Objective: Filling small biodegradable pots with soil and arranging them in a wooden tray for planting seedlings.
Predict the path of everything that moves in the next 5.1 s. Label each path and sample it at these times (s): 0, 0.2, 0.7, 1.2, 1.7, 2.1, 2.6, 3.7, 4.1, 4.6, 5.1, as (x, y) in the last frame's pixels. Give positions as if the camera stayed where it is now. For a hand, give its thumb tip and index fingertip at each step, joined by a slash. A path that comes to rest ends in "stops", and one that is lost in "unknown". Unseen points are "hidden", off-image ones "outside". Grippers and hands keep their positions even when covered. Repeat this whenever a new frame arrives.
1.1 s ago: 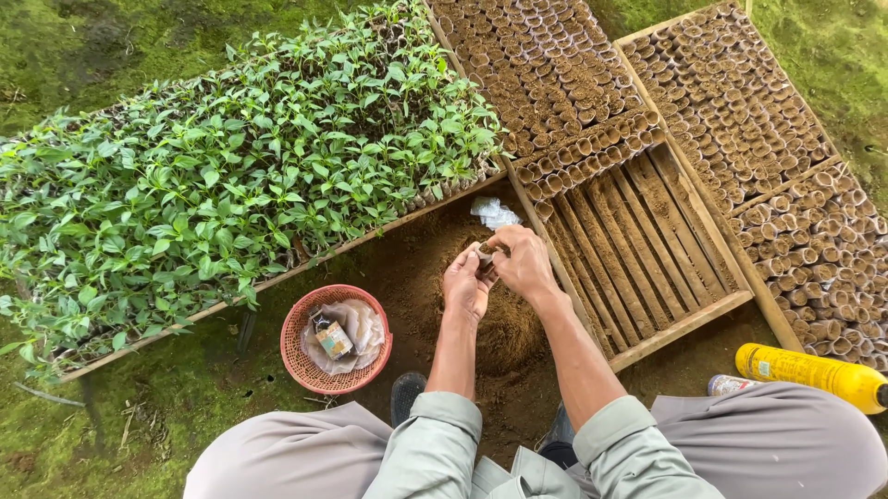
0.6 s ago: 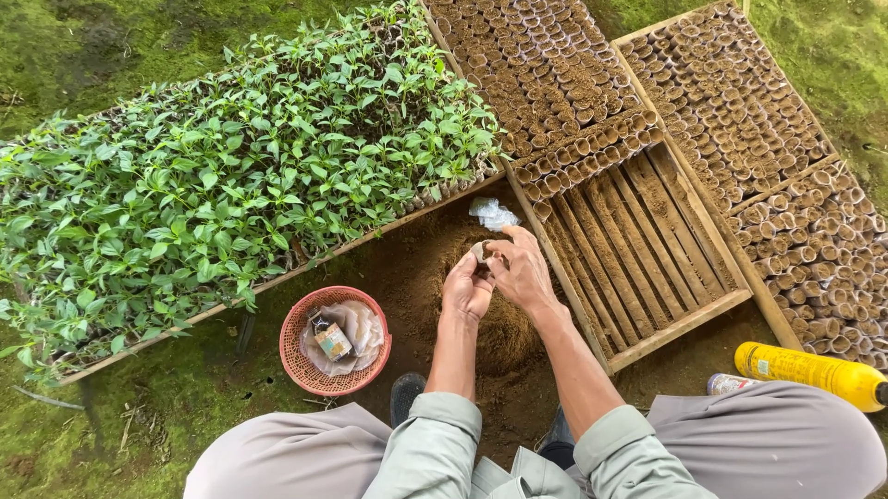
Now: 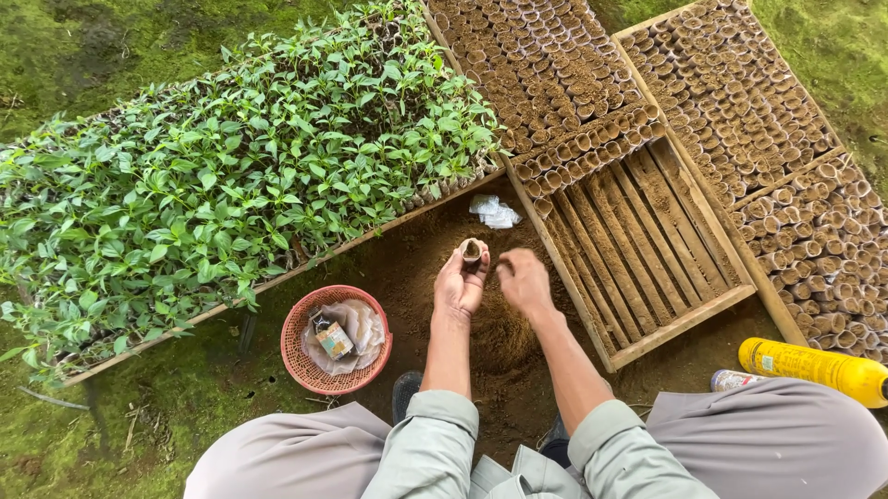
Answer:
right hand: (501, 268)/(498, 259) (480, 312)/(484, 292) (488, 290)/(491, 278) (487, 240)/(480, 231) (483, 243)/(476, 237) (485, 243)/(478, 237) (497, 245)/(481, 238) (479, 306)/(477, 296) (492, 301)/(487, 294) (486, 249)/(481, 241) (488, 243)/(486, 234)

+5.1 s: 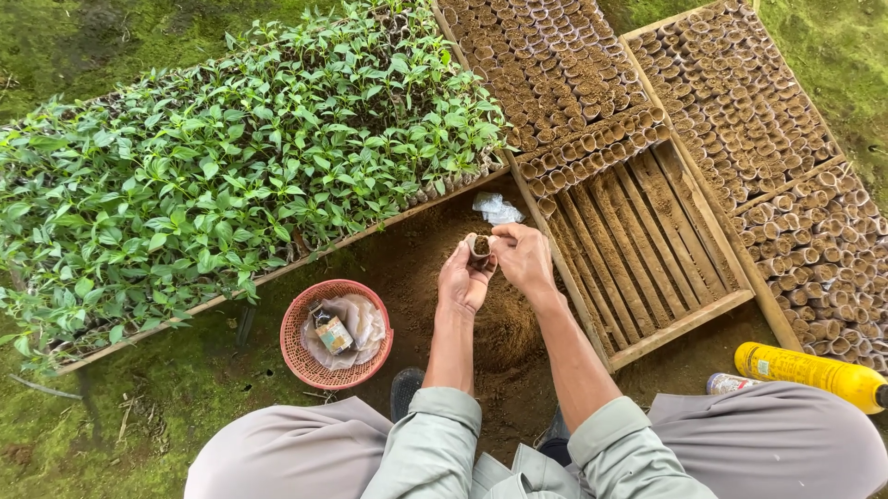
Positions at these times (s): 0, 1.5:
right hand: (493, 241)/(492, 231) (485, 267)/(481, 261)

